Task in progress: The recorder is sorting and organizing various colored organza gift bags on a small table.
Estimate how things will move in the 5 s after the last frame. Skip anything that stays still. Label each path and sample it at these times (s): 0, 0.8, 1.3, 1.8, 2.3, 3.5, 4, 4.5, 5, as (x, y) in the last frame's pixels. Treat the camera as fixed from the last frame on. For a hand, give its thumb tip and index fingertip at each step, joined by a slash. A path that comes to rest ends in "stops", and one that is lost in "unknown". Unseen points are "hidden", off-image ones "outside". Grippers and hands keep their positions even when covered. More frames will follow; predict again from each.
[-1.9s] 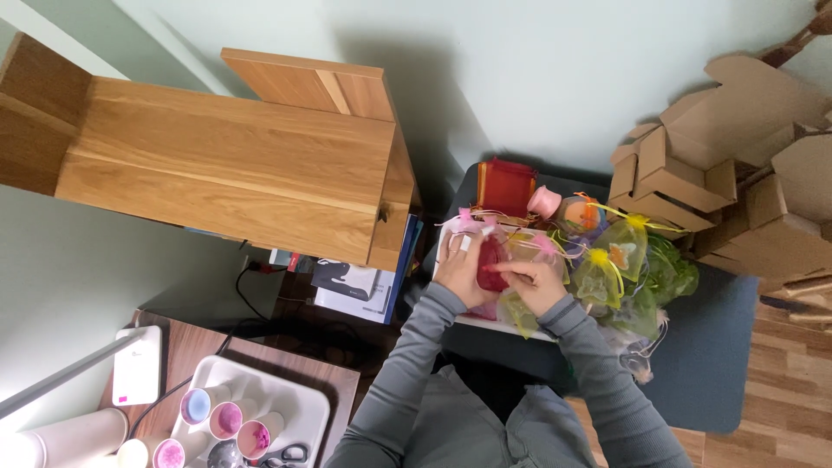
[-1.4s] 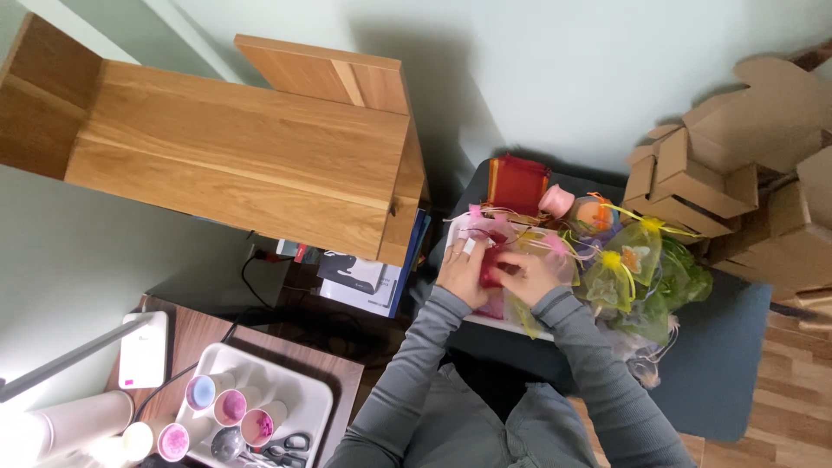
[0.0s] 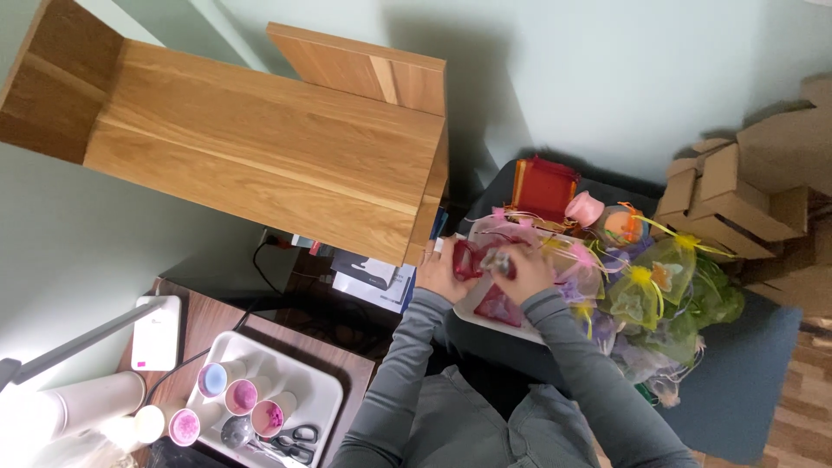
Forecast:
red organza bag: (468, 260) (531, 271) (537, 272) (546, 286) (550, 287) (522, 267) (513, 261) (504, 261) (512, 264)
small butterfly ornament: (497, 261) (552, 271) (555, 277) hidden hidden hidden hidden hidden hidden
left hand: (474, 279)/(457, 237) (539, 287)/(528, 242) (546, 279)/(524, 234) (548, 268)/(545, 254) (541, 267)/(536, 258) (507, 249)/(501, 233) (475, 245)/(470, 230) (479, 244)/(476, 237) (517, 289)/(511, 249)
right hand: (495, 272)/(500, 251) (543, 282)/(550, 255) (545, 288)/(544, 267) (574, 271)/(568, 259) (576, 277)/(571, 269) (590, 283)/(589, 274) (589, 297)/(587, 289) (564, 273)/(565, 267) (592, 270)/(603, 252)

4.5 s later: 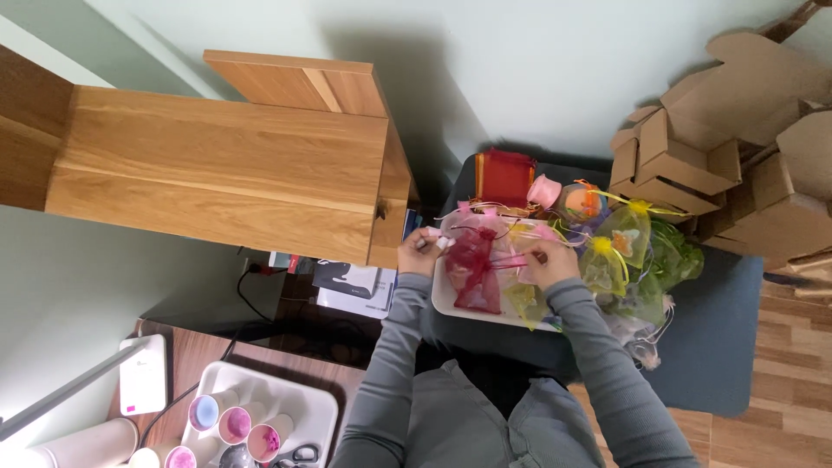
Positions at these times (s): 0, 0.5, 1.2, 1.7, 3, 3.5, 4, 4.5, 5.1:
pink organza bag: (538, 242) (538, 242) (546, 262) (527, 271) hidden hidden hidden hidden hidden
bunch of yellow organza bags: (615, 250) (615, 250) (615, 250) (615, 250) (586, 254) (613, 253) (694, 222) stops
bunch of purple and olive organza bags: hidden hidden hidden hidden (648, 253) (635, 247) (638, 242) (632, 249) (582, 255)
left hand: (444, 239)/(440, 233) (485, 277)/(475, 240) (479, 277)/(480, 266) (478, 256)/(472, 251) (516, 255)/(509, 244) (531, 273)/(521, 230) (621, 256)/(608, 212) (615, 266)/(613, 230) (570, 269)/(561, 229)
right hand: (527, 255)/(528, 250) (550, 248)/(557, 229) (551, 268)/(552, 250) (529, 285)/(534, 266) (569, 263)/(568, 248) (606, 248)/(622, 230) (634, 256)/(694, 225) (654, 259)/(673, 240) (614, 262)/(628, 238)

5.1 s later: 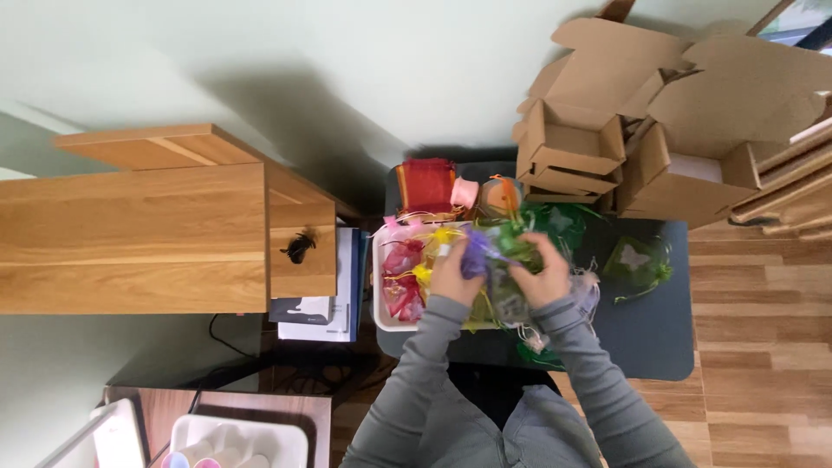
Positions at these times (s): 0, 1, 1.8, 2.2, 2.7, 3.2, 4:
bunch of purple and olive organza bags: (497, 257) (449, 266) stops
emerald green organza bag: (562, 224) (562, 224) (537, 223) (548, 233) (531, 242) (492, 252) (502, 243)
white organza bag: hidden hidden hidden hidden (507, 296) (397, 276) (405, 290)
left hand: (481, 276)/(465, 238) (440, 282)/(407, 239) (518, 277)/(522, 254) (524, 274)/(523, 275) (509, 281)/(508, 271) (381, 277)/(376, 273) (414, 297)/(383, 270)
right hand: (514, 265)/(522, 239) (451, 285)/(473, 250) (528, 241)/(558, 206) (546, 249)/(564, 220) (527, 259)/(536, 228) (483, 276)/(501, 245) (488, 257)/(519, 235)

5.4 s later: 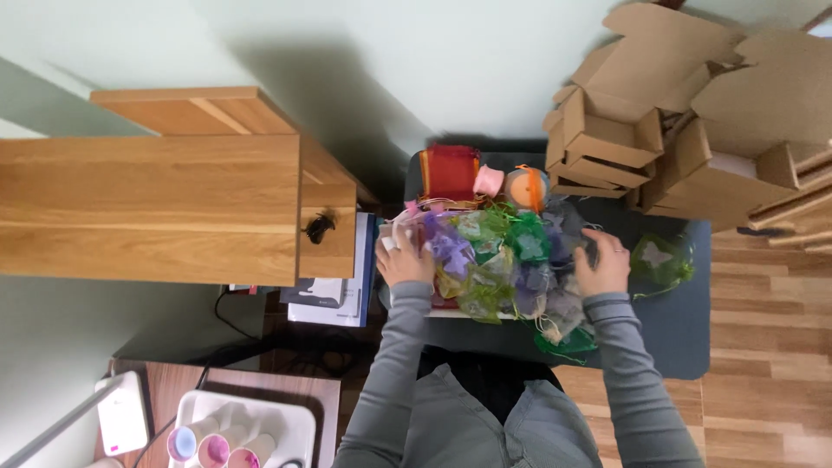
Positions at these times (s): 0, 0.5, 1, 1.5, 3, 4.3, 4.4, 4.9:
bunch of white organza bags: (562, 309) (602, 286) (595, 286) (587, 282) (408, 265) (416, 245) stops
emerald green organza bag: (567, 341) (567, 341) (567, 341) (569, 315) (425, 303) (403, 306) stops
left hand: (428, 247)/(396, 224) (589, 343)/(574, 299) (565, 317)/(573, 297) (554, 310)/(560, 296) (415, 316)/(403, 287) (447, 243)/(428, 222) (449, 244)/(430, 225) (476, 247)/(459, 226)
right hand: (576, 252)/(586, 231) (586, 286)/(617, 256) (580, 290)/(609, 259) (582, 283)/(588, 267) (414, 258)/(426, 220) (558, 274)/(554, 214) (553, 268)/(549, 211) (579, 246)/(584, 234)

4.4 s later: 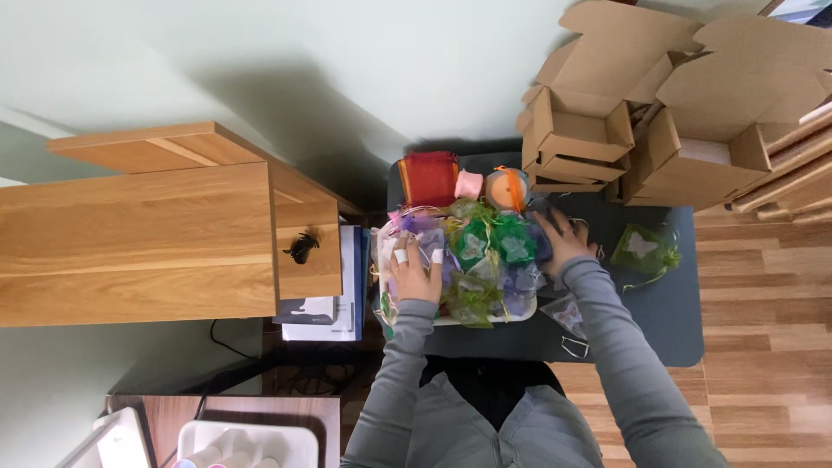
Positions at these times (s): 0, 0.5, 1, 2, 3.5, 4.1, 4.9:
gray organza bag: (547, 227) (555, 232) (524, 229) (482, 251) hidden hidden hidden
dark gray organza bag: (565, 282) (565, 282) (570, 279) (581, 274) (505, 260) (460, 240) (467, 234)
white organza bag: (566, 313) (566, 313) (566, 313) (566, 313) (452, 260) (412, 276) (410, 256)
olive organza bag with butterfly: (645, 250) (645, 250) (645, 250) (645, 250) (503, 230) (472, 242) (478, 217)
left hand: (436, 257)/(416, 238) (463, 258)/(445, 239) (444, 262)/(431, 250) (552, 301)/(560, 289) (454, 262)/(444, 259) (432, 303)/(424, 291) (463, 248)/(451, 216)
right hand: (543, 271)/(535, 213) (568, 246)/(572, 233) (541, 239)/(545, 228) (596, 279)/(584, 250) (526, 252)/(526, 246) (480, 222)/(483, 216) (477, 236)/(482, 227)

